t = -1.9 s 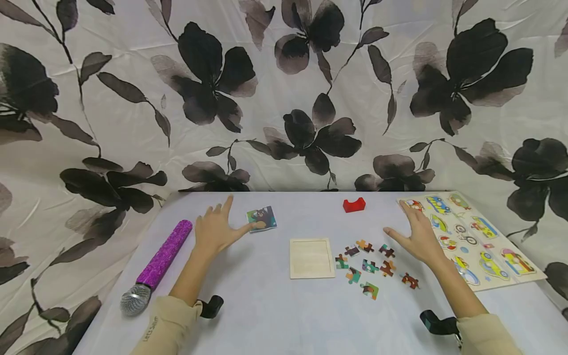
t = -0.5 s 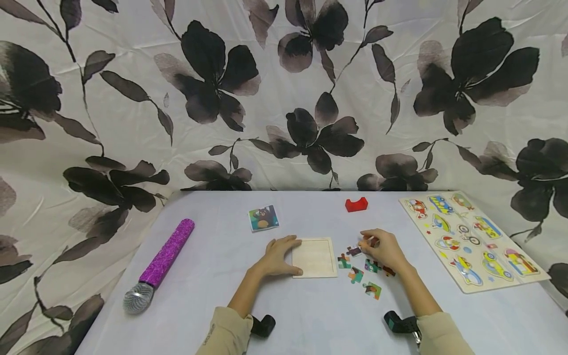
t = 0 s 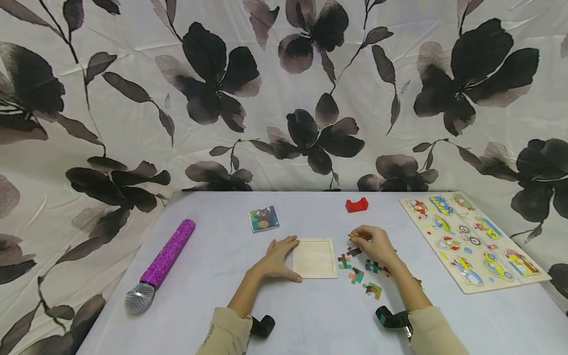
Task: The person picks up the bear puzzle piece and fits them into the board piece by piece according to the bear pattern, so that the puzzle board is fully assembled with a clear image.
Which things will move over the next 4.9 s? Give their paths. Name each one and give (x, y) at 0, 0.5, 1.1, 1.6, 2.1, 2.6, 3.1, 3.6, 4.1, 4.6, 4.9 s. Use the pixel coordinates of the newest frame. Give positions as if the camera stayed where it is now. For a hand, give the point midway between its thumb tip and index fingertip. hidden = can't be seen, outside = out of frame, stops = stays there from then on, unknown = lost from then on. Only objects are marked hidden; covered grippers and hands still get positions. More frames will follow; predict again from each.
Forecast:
orange and brown jigsaw piece: (355, 237) (331, 237) (310, 239) (304, 247) (304, 244) (320, 228) (327, 222) (328, 221) (334, 214) stops
right hand: (342, 236) (322, 232) (303, 236) (295, 247) (296, 243) (312, 226) (324, 218) (324, 219) (327, 215) stops

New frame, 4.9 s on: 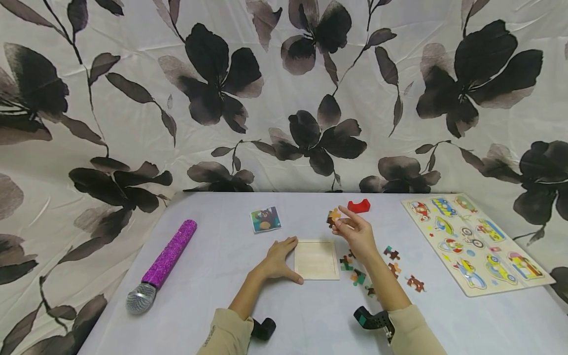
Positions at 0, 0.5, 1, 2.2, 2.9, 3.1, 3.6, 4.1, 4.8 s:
orange and brown jigsaw piece: (334, 218) (324, 225) (324, 225) (315, 267) (316, 269) (318, 258) stops
dark purple corner jigsaw piece: (356, 253) (356, 253) (356, 253) (356, 253) (356, 253) (356, 253) (357, 252) (355, 219) (350, 216)
right hand: (328, 214) (319, 223) (318, 224) (306, 261) (312, 264) (332, 249) (347, 251) (346, 214) (342, 209)

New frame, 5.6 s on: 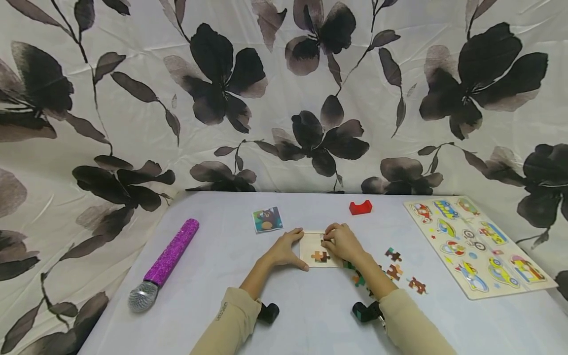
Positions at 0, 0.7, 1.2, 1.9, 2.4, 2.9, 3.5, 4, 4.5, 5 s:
dark brown and green jigsaw piece: (393, 254) (393, 254) (393, 250) (392, 244) (370, 210) (351, 211) (344, 217) (335, 231) (330, 248) (329, 249)
right hand: (315, 241) (330, 235) (360, 234) (380, 243) (359, 211) (342, 212) (337, 214) (327, 229) (319, 248) (320, 249)

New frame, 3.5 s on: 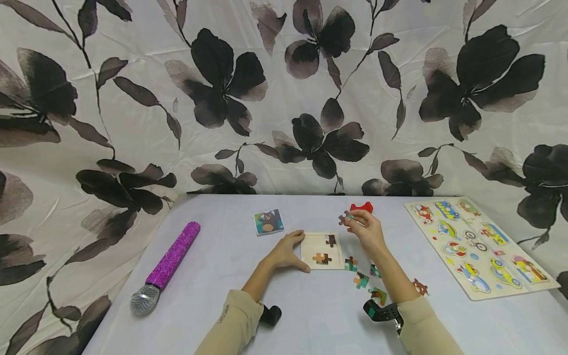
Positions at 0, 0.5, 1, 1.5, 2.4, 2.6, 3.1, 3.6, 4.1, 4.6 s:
dark brown and green jigsaw piece: (345, 219) (336, 233) (332, 250) (330, 251) (331, 251) (329, 252) (333, 247) (329, 244) (328, 248) (327, 249)
right hand: (338, 216) (328, 230) (321, 249) (321, 250) (321, 250) (321, 252) (323, 246) (321, 250) stops

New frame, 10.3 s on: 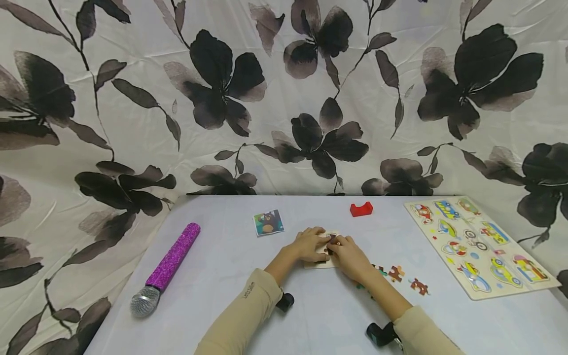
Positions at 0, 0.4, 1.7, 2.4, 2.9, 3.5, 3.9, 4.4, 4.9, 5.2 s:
right hand: (321, 249) (322, 250) (327, 248) (321, 247) (321, 249) (321, 247) (323, 247) (328, 244) (356, 266) (348, 275)

